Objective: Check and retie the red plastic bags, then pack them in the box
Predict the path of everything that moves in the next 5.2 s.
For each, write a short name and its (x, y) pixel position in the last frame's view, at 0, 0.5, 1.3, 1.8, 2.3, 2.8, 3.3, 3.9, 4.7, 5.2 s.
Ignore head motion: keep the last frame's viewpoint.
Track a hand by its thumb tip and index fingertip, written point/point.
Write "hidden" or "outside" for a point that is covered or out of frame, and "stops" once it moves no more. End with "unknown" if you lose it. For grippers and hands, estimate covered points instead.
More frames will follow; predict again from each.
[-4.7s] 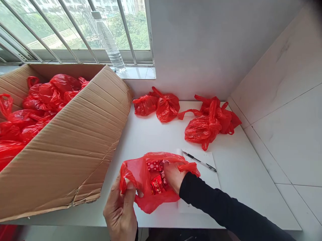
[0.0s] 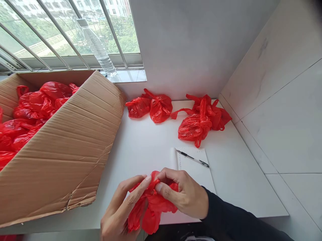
red plastic bag with red packets: (151, 203) (155, 189) (154, 189) (153, 182) (153, 181) (130, 135) (130, 136) (128, 132) (137, 149) (154, 181)
left hand: (143, 198)/(151, 183) (123, 207)/(128, 193) unknown
right hand: (157, 187)/(155, 191) (179, 167)/(180, 174) (171, 171)/(167, 174) (171, 171)/(167, 167) (169, 168)/(166, 167) (180, 162)/(176, 162) (179, 170)/(173, 171) (179, 169)/(173, 169) unknown

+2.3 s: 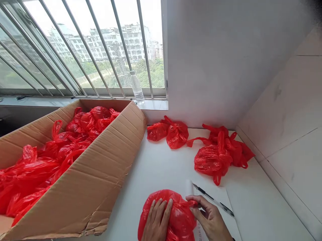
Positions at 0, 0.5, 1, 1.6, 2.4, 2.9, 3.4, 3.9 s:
red plastic bag with red packets: (169, 216) (150, 155) (147, 155) (147, 152) (155, 172) (171, 215) (169, 203) (154, 144)
left hand: (165, 222)/(170, 201) (152, 159)/(146, 150) (154, 161)/(151, 149) (159, 155)/(154, 145) (151, 170)/(153, 161) (159, 221)/(158, 194) (158, 205)/(165, 194) (155, 158)/(148, 146)
right hand: (191, 202)/(185, 200) (202, 197)/(196, 197) (199, 208)/(192, 207) (199, 207)/(192, 204) unknown

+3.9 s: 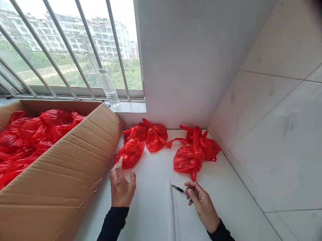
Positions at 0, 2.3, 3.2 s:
red plastic bag: (188, 159) (162, 219) (160, 224)
left hand: (133, 168)/(123, 156) (149, 235)/(149, 213) (139, 240)/(144, 228)
right hand: (189, 187)/(184, 186) (178, 224)/(176, 213) (181, 218)/(178, 205)

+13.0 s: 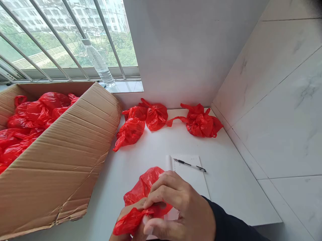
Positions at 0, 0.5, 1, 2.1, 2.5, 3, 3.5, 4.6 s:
red plastic bag: (146, 194) (148, 188) (154, 206) (149, 161) (148, 126) (147, 127) (149, 125) (145, 125)
right hand: (139, 235)/(143, 210) outside/(144, 212) (154, 197)/(144, 194) (190, 174)/(185, 167) (189, 174)/(184, 167) (188, 175)/(184, 168) (190, 173)/(185, 166) (196, 170)/(189, 164)

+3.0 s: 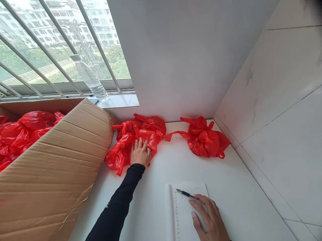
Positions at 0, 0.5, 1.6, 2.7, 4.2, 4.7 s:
small red plastic bag with long handle: (205, 143) (205, 143) (205, 143) (178, 159) (168, 187) (168, 182)
left hand: (148, 148)/(146, 139) (150, 144)/(148, 138) (152, 167)/(151, 156) (152, 182)/(156, 173) (163, 195)/(158, 185) (169, 194)/(160, 176)
right hand: (196, 213)/(190, 202) (199, 211)/(191, 200) (205, 208)/(197, 197) (184, 166)/(180, 162) (183, 187)/(183, 188) (181, 187)/(181, 186)

